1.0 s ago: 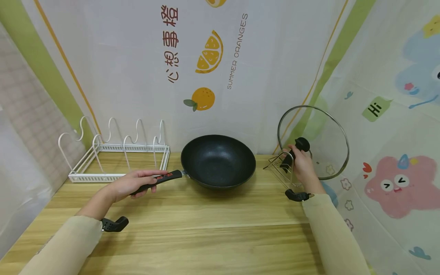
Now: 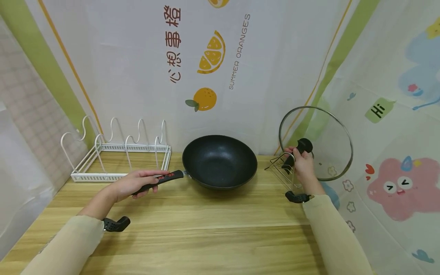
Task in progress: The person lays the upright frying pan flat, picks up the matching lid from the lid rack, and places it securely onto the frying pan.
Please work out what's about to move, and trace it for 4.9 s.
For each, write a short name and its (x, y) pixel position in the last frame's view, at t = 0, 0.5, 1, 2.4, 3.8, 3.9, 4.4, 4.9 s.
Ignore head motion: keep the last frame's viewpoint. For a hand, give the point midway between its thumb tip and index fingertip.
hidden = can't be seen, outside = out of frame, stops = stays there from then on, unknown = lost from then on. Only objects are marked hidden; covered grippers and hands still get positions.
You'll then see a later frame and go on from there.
glass pan lid with black handle: (316, 144) (321, 141) (327, 133) (326, 108) (280, 123) (278, 124) (266, 136) (257, 143)
right hand: (289, 148) (293, 146) (297, 139) (303, 127) (277, 134) (276, 135) (268, 139) (263, 145)

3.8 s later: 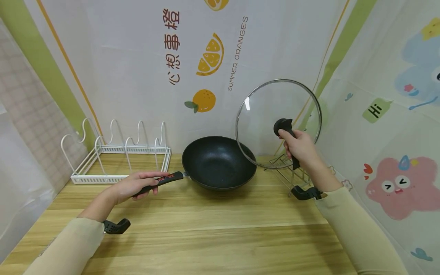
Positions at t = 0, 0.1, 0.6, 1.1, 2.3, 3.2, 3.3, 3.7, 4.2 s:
glass pan lid with black handle: (278, 124) (276, 125) (265, 136) (256, 144) (236, 149) (233, 158) (232, 159) (229, 159) (225, 161)
right hand: (276, 135) (274, 135) (267, 140) (261, 146) (243, 143) (241, 150) (240, 150) (236, 149) (231, 151)

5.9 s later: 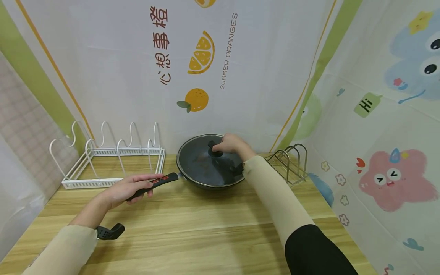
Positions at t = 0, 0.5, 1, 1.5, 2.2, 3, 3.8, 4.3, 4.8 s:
right hand: (215, 151) (215, 151) (214, 151) (214, 152) (214, 150) (221, 146) (230, 148) stops

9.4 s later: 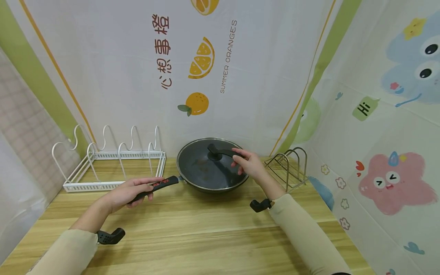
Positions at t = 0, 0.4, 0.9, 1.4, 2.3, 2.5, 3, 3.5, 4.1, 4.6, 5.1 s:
right hand: (230, 152) (229, 153) (228, 153) (227, 154) (225, 154) (225, 154) (223, 155) (222, 155) (220, 155) stops

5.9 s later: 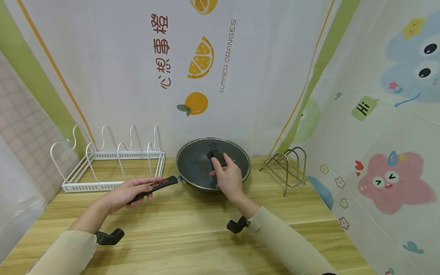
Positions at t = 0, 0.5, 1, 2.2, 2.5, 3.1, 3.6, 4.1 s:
right hand: (215, 155) (213, 156) (211, 156) (213, 157) (212, 158) (210, 159) stops

